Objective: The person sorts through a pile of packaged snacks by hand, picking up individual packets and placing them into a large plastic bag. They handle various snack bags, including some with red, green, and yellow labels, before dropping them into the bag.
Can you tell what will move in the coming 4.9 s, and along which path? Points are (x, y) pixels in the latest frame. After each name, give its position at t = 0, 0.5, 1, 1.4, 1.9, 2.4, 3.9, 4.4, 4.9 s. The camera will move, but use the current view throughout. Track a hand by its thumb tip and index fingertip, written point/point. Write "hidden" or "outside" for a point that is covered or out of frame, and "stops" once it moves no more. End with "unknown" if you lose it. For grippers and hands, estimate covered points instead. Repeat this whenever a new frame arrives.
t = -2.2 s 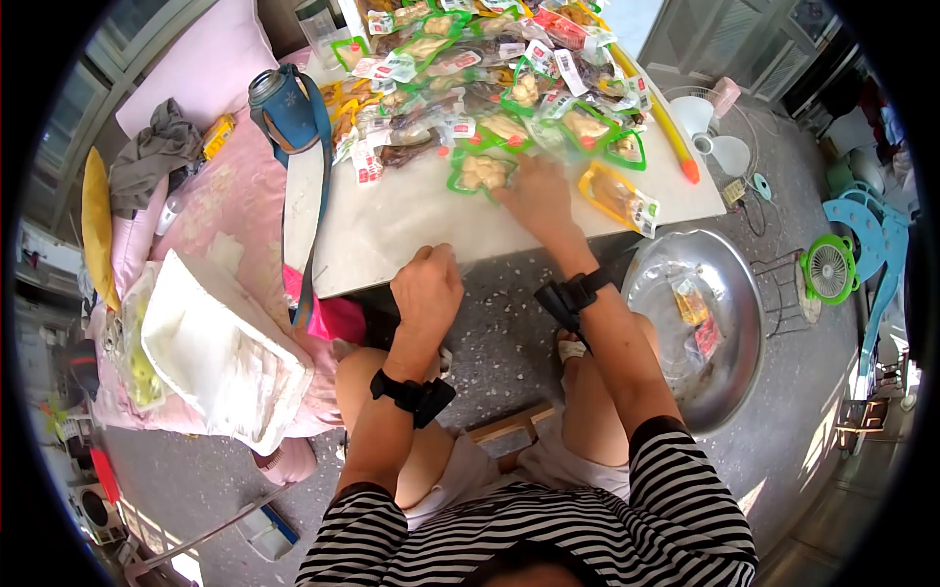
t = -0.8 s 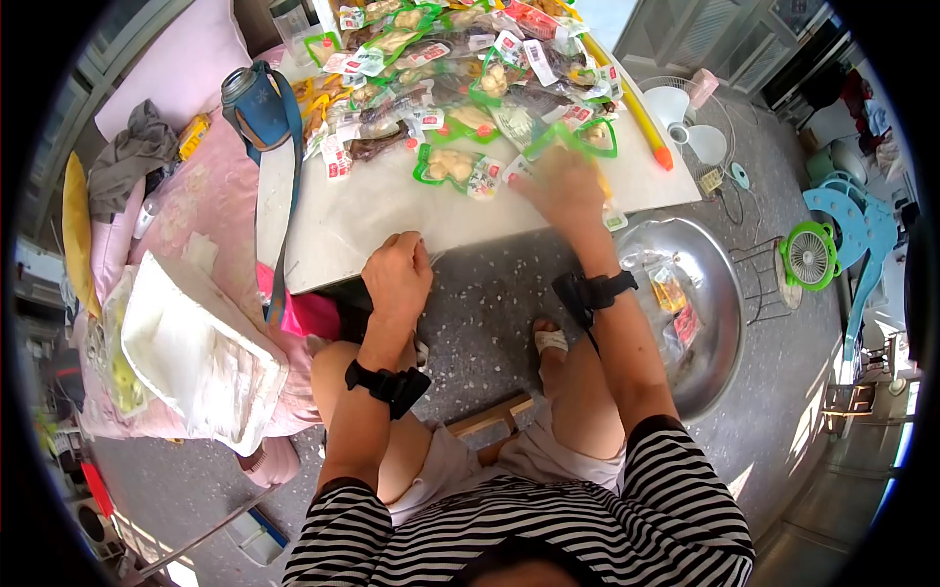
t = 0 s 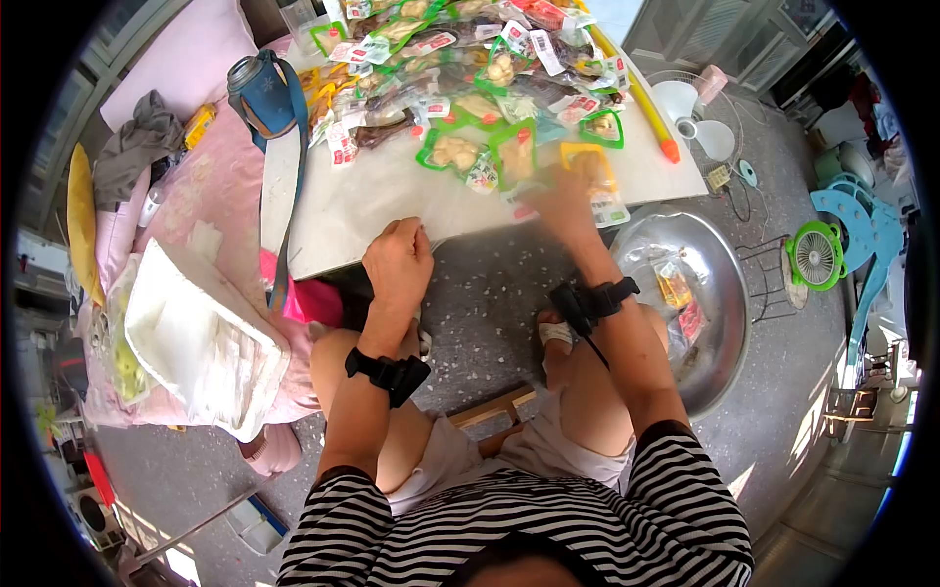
green-edged snack packet: (515, 161) (489, 241) (414, 211) (386, 206) (379, 209) (366, 201) (359, 201) stops
green-edged snack packet: hidden hidden hidden hidden hidden hidden (500, 147) (498, 149) (488, 174)
clear plastic bag: (379, 197) (383, 201) (384, 203) (368, 213) (365, 216) (366, 206) (360, 204) stops
right hand: (518, 196)/(533, 183) (521, 234)/(511, 216) (451, 224)/(448, 223) (434, 207)/(426, 204) (446, 208)/(440, 211) (421, 254)/(413, 243) (514, 172)/(517, 171) (502, 169)/(526, 142) (487, 202)/(490, 208)

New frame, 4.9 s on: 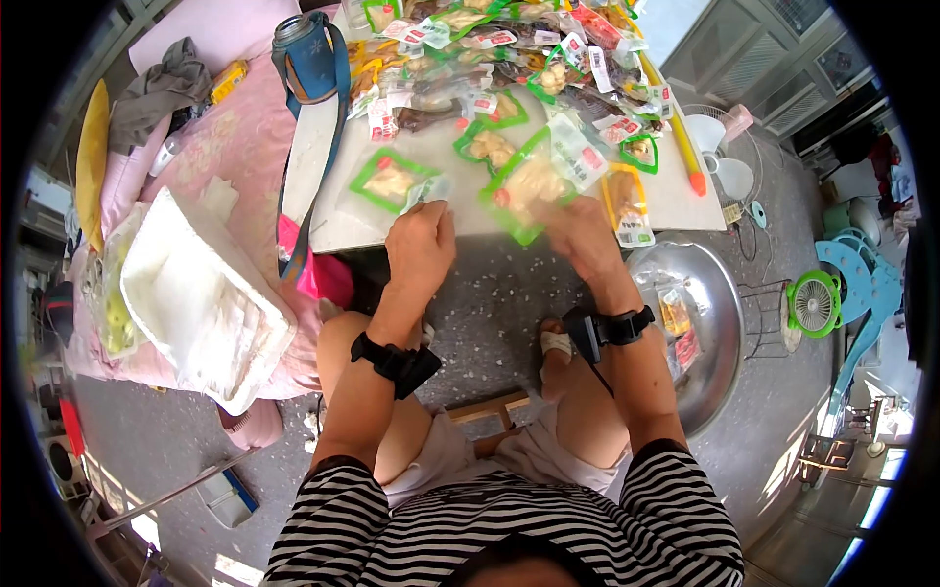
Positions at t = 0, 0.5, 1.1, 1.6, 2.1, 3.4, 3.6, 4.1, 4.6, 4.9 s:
green-edged snack packet: (540, 178) (486, 197) (437, 204) (375, 197) (364, 193) (366, 196) (365, 196) (355, 207) (359, 208) (370, 208)
green-edged snack packet: (502, 107) (502, 107) (502, 107) (502, 107) (498, 104) (503, 227) (475, 203) (384, 179) (386, 176) (404, 171)
right hand: (535, 205)/(535, 212) (485, 204)/(478, 222) (480, 210)/(469, 203) (442, 209)/(432, 213) (522, 117)/(530, 129) (548, 212)/(547, 210) (511, 197)/(505, 194) (455, 200)/(444, 205) (487, 175)/(490, 185) (480, 167)/(479, 181)

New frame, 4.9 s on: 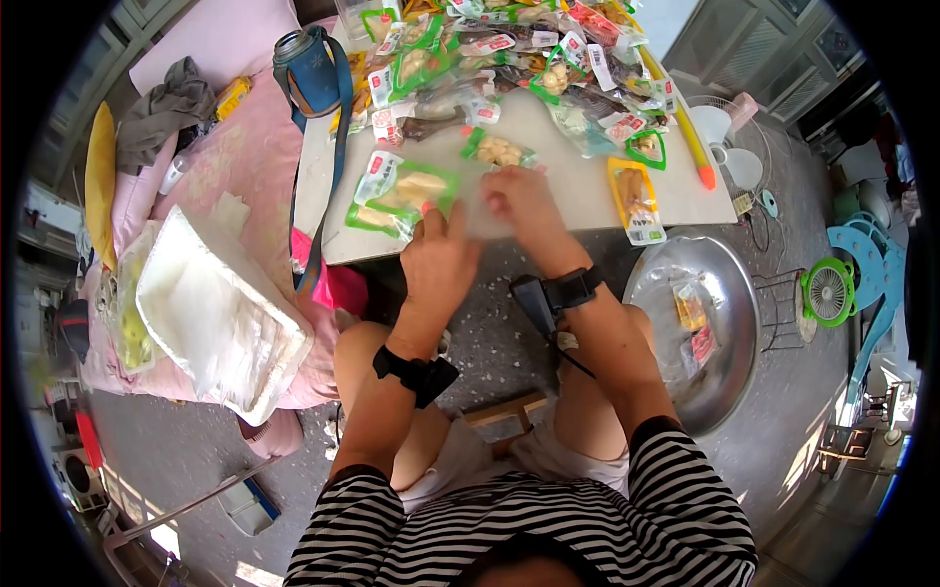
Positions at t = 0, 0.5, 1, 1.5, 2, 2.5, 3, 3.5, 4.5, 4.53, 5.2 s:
clear plastic bag: (404, 195) (470, 191) (703, 337) (695, 341) (687, 345) (678, 349) stops
clear plastic bag: hidden hidden hidden hidden (216, 356) (325, 198) (424, 192) (420, 173) (433, 199) (432, 199) (410, 192)
left hand: (462, 236)/(459, 207) (488, 244)/(478, 221) (462, 227)/(456, 213) (206, 339)/(188, 314) (213, 356)/(206, 376) (416, 252)/(371, 260) (488, 240)/(470, 239) (456, 226)/(456, 234) (410, 207)/(400, 223) (413, 208)/(403, 224) (453, 226)/(449, 220)
right hand: (486, 174)/(487, 187) (525, 186)/(509, 189) (729, 362)/(721, 363) (768, 313)/(749, 281) (486, 262)/(471, 258) (473, 246)/(466, 247) (484, 218)/(485, 231) (494, 203)/(489, 216) (467, 221)/(472, 236) (465, 222)/(471, 237) (524, 181)/(536, 172)

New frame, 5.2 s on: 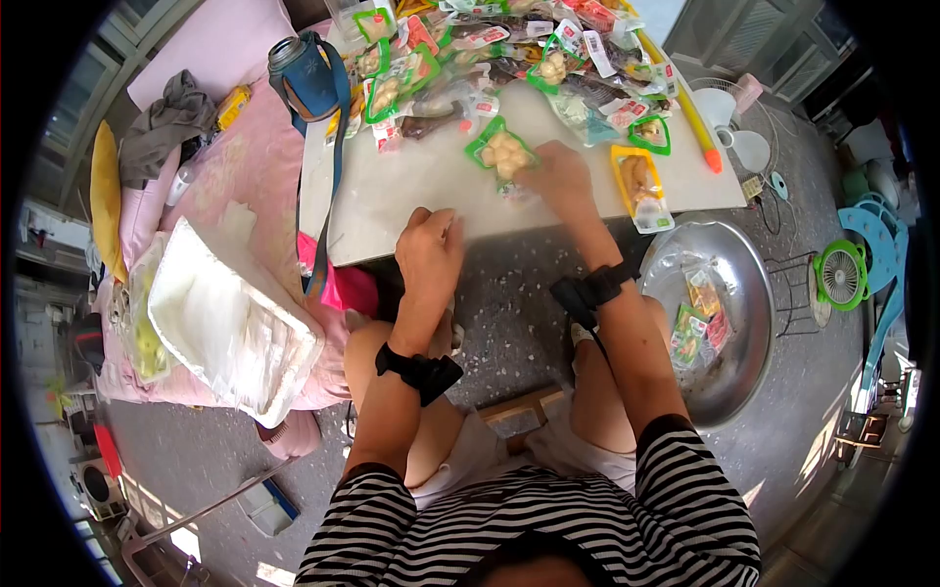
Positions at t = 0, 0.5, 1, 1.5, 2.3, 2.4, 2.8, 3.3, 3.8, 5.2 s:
green packet of round snacks: (504, 154) (519, 238) (460, 202) (447, 181) (445, 164) (446, 159) (447, 159) (444, 161) (445, 162) (420, 160)
small green snack packet: (649, 134) (649, 134) (649, 134) (649, 134) (649, 134) (649, 134) (649, 134) (648, 132) (687, 167) (486, 211)
clear plastic bag: (411, 191) (412, 186) (423, 180) (438, 175) (445, 171) (446, 168) (445, 168) (443, 168) (445, 168) (417, 168)
left hand: (456, 223)/(452, 216) (455, 216)/(450, 207) (461, 223)/(461, 195) (467, 230)/(472, 202) (446, 246)/(438, 205) (445, 245)/(440, 206) (449, 243)/(448, 215) (457, 239)/(452, 215) (457, 235)/(445, 208) (440, 232)/(427, 200)
right hand: (526, 173)/(538, 164) (541, 230)/(532, 218) (493, 214)/(480, 199) (493, 194)/(490, 194) (485, 254)/(475, 236) (487, 243)/(481, 225) (490, 223)/(488, 211) (662, 141)/(656, 142) (702, 168)/(699, 167) (501, 200)/(500, 203)

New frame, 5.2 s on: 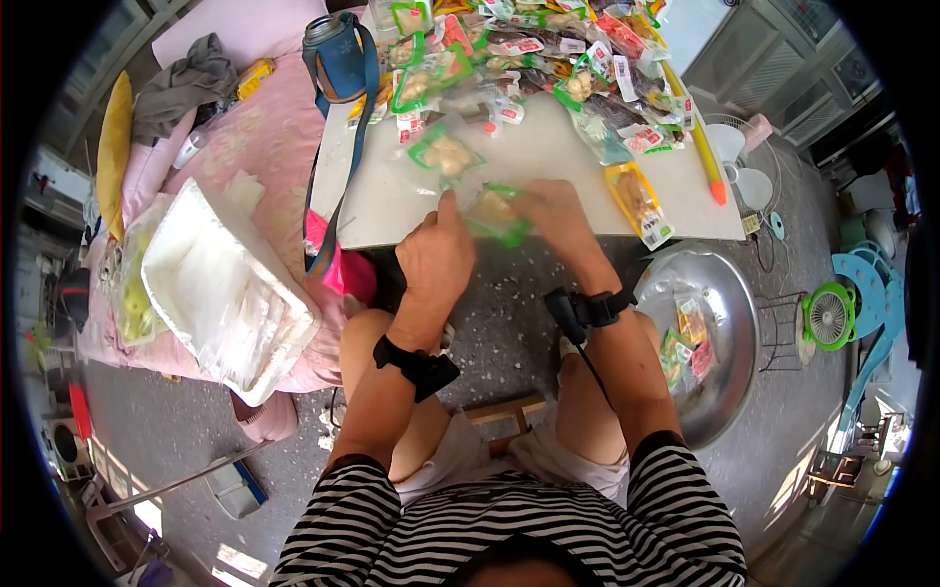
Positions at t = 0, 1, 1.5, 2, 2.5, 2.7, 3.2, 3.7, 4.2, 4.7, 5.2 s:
green packet of round snacks: (445, 154) (424, 154) (401, 171) (397, 176) (398, 180) (398, 181) (403, 181) (403, 181) (405, 184) (390, 179) (391, 183)
small green snack packet: (499, 214) (452, 174) (426, 156) (430, 155) (430, 154) (431, 155) (434, 153) (431, 152) (430, 152) hidden hidden
green packet of round snacks: (413, 88) (413, 88) (413, 88) (413, 88) (421, 90) (486, 111) (527, 187) (536, 208) (512, 227) (433, 178) (434, 167)
clear plastic bag: (442, 161) (440, 169) (422, 171) (429, 171) (428, 177) (424, 175) (417, 172) (415, 172) (417, 172) (421, 175) (426, 173)
left hand: (456, 227)/(448, 194) (459, 242)/(447, 195) (456, 240)/(434, 186) (448, 239)/(431, 215) (448, 230)/(436, 223) (452, 227)/(436, 223) (453, 225)/(437, 224) (455, 220)/(445, 206) (451, 213)/(448, 200) (452, 220)/(454, 189) (458, 223)/(458, 198)
right hand: (518, 204)/(516, 207) (471, 190)/(463, 196) (451, 197)/(455, 206) (474, 114)/(469, 114) (430, 99)/(429, 101) (501, 133)/(498, 121) (552, 186)/(568, 155) (564, 202)/(573, 196) (541, 212)/(549, 206) (468, 190)/(463, 182) (467, 197)/(460, 185)

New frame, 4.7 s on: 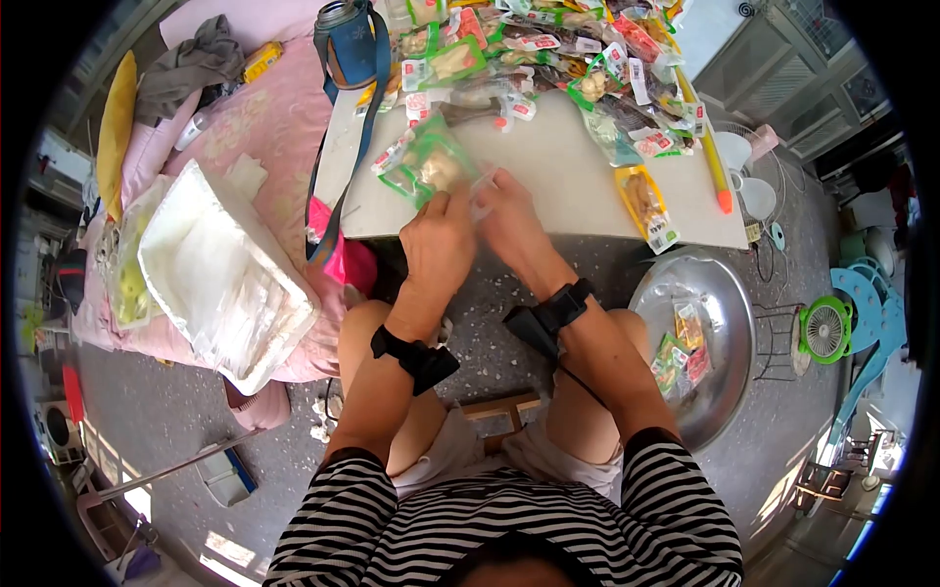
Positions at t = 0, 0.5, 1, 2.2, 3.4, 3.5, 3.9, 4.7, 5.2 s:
clear plastic bag: (427, 166) (434, 164) (434, 167) (454, 180) (688, 376) stops
clear plastic bag: hidden hidden hidden hidden hidden hidden (231, 323) (324, 186) (498, 181)
left hand: (461, 214)/(464, 182) (467, 216)/(469, 191) (467, 217)/(470, 194) (482, 228)/(492, 217) (269, 246)/(256, 221) (213, 277)/(191, 258) (219, 312)/(217, 308) (347, 227)/(344, 230) (499, 201)/(498, 197)
right hand: (478, 184)/(473, 175) (477, 190)/(469, 179) (480, 188)/(469, 183) (551, 217)/(553, 178) (727, 335)/(725, 326) (724, 309)/(723, 299) (601, 293)/(595, 273) (524, 245)/(505, 243) (534, 197)/(527, 210)

